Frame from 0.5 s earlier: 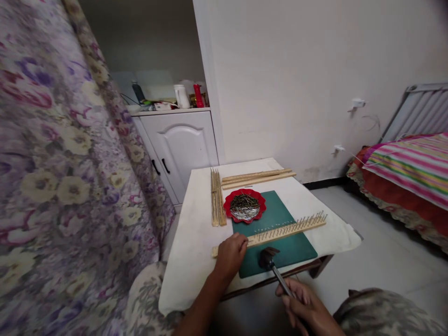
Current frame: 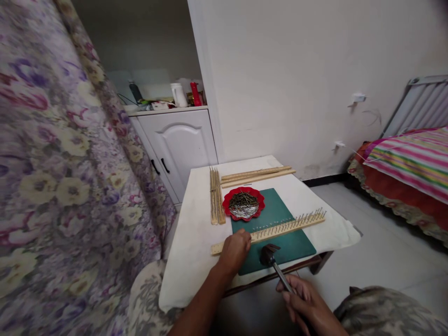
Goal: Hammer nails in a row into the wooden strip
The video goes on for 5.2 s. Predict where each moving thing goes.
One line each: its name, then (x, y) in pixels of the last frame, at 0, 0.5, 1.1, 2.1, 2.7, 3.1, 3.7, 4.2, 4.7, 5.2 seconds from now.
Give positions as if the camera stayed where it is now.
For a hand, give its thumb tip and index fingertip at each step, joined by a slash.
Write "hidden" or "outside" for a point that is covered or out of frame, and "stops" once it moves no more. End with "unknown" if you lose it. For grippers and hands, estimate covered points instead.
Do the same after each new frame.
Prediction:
claw hammer: (279, 273) (281, 271) (280, 257) (277, 248) (267, 265) (265, 268) (265, 268) (264, 269) (266, 272) (268, 272)
left hand: (249, 240)/(248, 246) (252, 238)/(253, 242) (256, 238)/(254, 242) (255, 240)/(254, 240) (239, 213)/(242, 215) unknown
right hand: (282, 290)/(279, 290) (281, 287)/(279, 287) (280, 269)/(276, 266) (275, 258)/(273, 257) (270, 285)/(271, 287) (266, 287)/(269, 288) (267, 285)/(268, 287) (266, 286)/(268, 286) (267, 287)/(268, 288) (270, 288)/(270, 289)

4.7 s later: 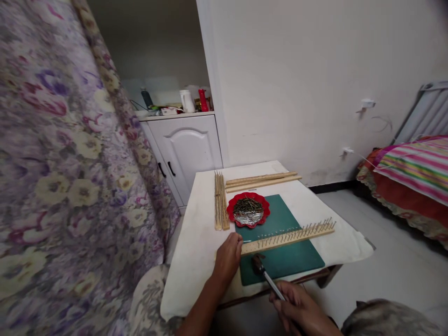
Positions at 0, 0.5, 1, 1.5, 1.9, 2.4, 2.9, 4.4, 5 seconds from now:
claw hammer: (272, 284) (273, 284) (274, 282) (275, 260) (265, 253) (274, 248) (290, 246) (290, 249) (291, 253)
metal nail: (246, 242) (249, 241) (254, 238) (254, 240) (252, 240) (254, 241) hidden hidden hidden
left hand: (240, 241)/(243, 244) (247, 244)/(248, 247) (252, 241)/(253, 242) (254, 243)/(254, 244) (254, 243)/(251, 246) (254, 244)/(254, 244) (243, 223)/(247, 223) (275, 268)/(279, 274) (267, 260)/(267, 262)
right hand: (273, 301)/(273, 302) (275, 302)/(276, 303) (275, 300)/(273, 300) (278, 269)/(271, 265) (264, 256)/(260, 255) (275, 254)/(269, 249) (291, 251)/(287, 253) (282, 256)/(286, 254) (283, 258)/(285, 255)

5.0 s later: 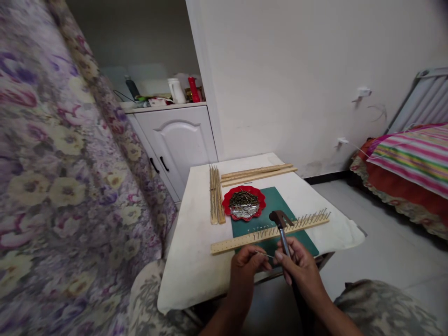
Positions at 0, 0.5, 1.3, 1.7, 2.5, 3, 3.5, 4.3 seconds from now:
claw hammer: (286, 245) (287, 244) (278, 246) (265, 251) (268, 248) (263, 252) (262, 252) (293, 232)
metal nail: (270, 256) (250, 236) (251, 235) (250, 239) (251, 237) (248, 239) (248, 240) hidden
left hand: (261, 253)/(262, 255) (249, 238)/(250, 242) (250, 238)/(251, 241) (248, 241)/(249, 245) (249, 240)/(251, 243) (248, 241)/(248, 247) (247, 241)/(248, 247) (246, 243)/(247, 235)
right hand: (278, 250)/(280, 247) (280, 249)/(280, 248) (276, 252)/(274, 252) (265, 257)/(263, 258) (268, 253)/(264, 254) (263, 255)/(261, 257) (263, 255)/(260, 259) (294, 236)/(288, 235)

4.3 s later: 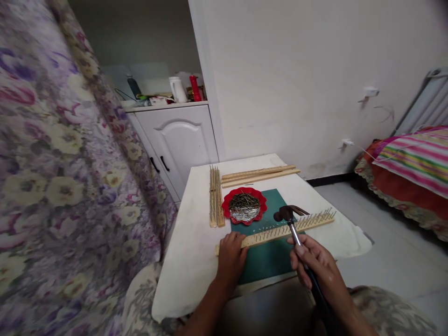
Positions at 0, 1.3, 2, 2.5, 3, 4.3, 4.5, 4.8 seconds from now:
claw hammer: (297, 241) (288, 229) (275, 226) (256, 252) (264, 270) (287, 274) (281, 265) (260, 244)
metal nail: hidden hidden (256, 225) (244, 261) (235, 247) (252, 230) stops
left hand: (246, 248)/(248, 240) (252, 208)/(249, 213) (252, 226)/(254, 226) (243, 263)/(244, 266) (234, 252)/(234, 254) (250, 231)/(253, 231) stops
right hand: (298, 245)/(292, 243) (292, 233)/(283, 234) (266, 229)/(269, 224) (242, 253)/(250, 246) (252, 275)/(257, 271) (281, 280)/(282, 279) (276, 270)/(274, 269) (256, 249)/(255, 248)

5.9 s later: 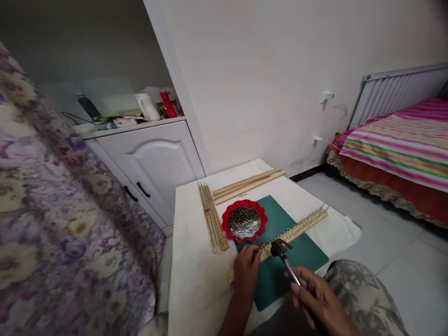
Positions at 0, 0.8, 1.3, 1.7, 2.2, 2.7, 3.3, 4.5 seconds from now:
claw hammer: (290, 271) (310, 273) (304, 274) (307, 279) (309, 279) (287, 272) (279, 270) (297, 277)
metal nail: hidden hidden (250, 235) (261, 250) (263, 249) (264, 252) (261, 254) hidden
left hand: (258, 252)/(261, 253) (242, 229)/(244, 231) (248, 231)/(249, 233) (258, 250)/(259, 250) (261, 252)/(264, 255) (264, 255)/(268, 257) (262, 257)/(266, 260) (240, 231)/(242, 231)
right hand: (290, 281)/(288, 280) (311, 285)/(304, 284) (303, 284)/(298, 280) (306, 288)/(302, 284) (308, 289)/(304, 285) (286, 282)/(283, 280) (278, 280)/(278, 281) (298, 290)/(296, 294)

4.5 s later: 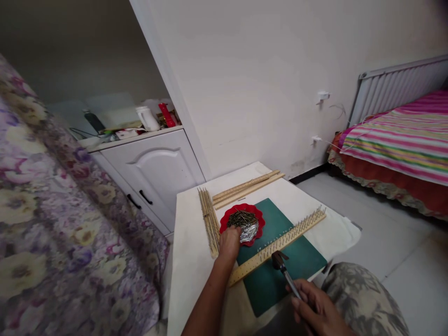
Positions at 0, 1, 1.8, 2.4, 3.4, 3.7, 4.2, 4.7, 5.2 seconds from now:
claw hammer: (290, 282) (289, 283) (292, 282) (294, 282) (271, 276) (265, 274) (273, 282) (285, 290) (288, 287)
metal nail: hidden hidden (281, 299) (252, 258) (254, 255) (254, 255) (255, 256) hidden hidden
left hand: (238, 235)/(240, 236) (243, 238)/(244, 240) (277, 301)/(275, 302) (250, 260)/(251, 262) (254, 257)/(257, 260) (252, 259)/(255, 263) (252, 259)/(255, 259) (239, 236)/(241, 238) (241, 233)/(243, 235)
right hand: (290, 294)/(290, 299) (287, 297)/(288, 297) (284, 293)/(287, 288) (289, 291)/(289, 288) (268, 283)/(268, 283) (261, 282)/(261, 283) (271, 295)/(272, 297) (286, 305)/(283, 307) (289, 303)/(287, 305)

